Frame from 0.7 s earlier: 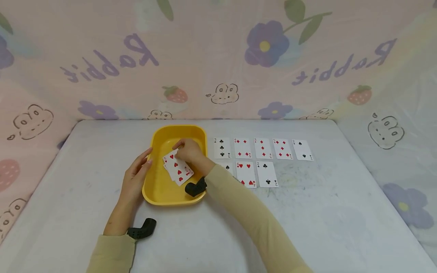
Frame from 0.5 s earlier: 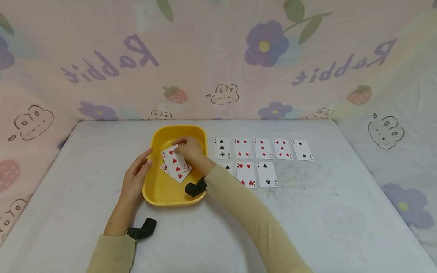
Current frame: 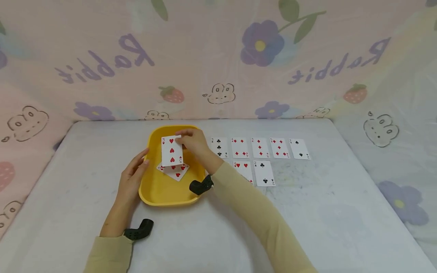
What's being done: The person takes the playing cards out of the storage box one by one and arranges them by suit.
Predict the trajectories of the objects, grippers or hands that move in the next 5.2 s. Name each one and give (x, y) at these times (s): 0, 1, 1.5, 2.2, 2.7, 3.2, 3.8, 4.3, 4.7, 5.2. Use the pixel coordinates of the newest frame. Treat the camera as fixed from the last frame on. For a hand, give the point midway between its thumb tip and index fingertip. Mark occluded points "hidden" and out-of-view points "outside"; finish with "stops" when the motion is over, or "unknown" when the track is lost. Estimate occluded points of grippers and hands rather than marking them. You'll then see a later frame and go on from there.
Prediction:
three of hearts playing card: (172, 151) (218, 150) (252, 154) (279, 165) (286, 171) (285, 174) stops
right hand: (176, 137) (224, 136) (258, 142) (284, 152) (291, 158) (291, 163) (285, 153) (252, 143) (222, 138) (190, 131)

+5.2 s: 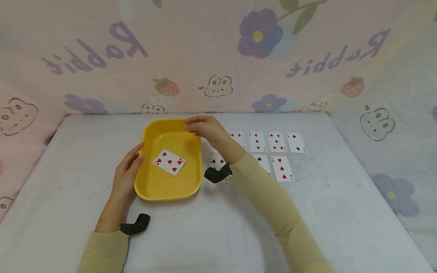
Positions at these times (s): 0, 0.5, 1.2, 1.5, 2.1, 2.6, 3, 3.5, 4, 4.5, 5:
five of hearts playing card: (169, 162) (169, 162) (169, 162) (168, 162) (169, 163) (170, 154) (189, 151) (220, 149) (251, 151) (278, 157) (300, 165)
right hand: (186, 126) (158, 139) (164, 157) (166, 158) (166, 152) (169, 143) (190, 139) (223, 137) (254, 140) (281, 145) (305, 153)

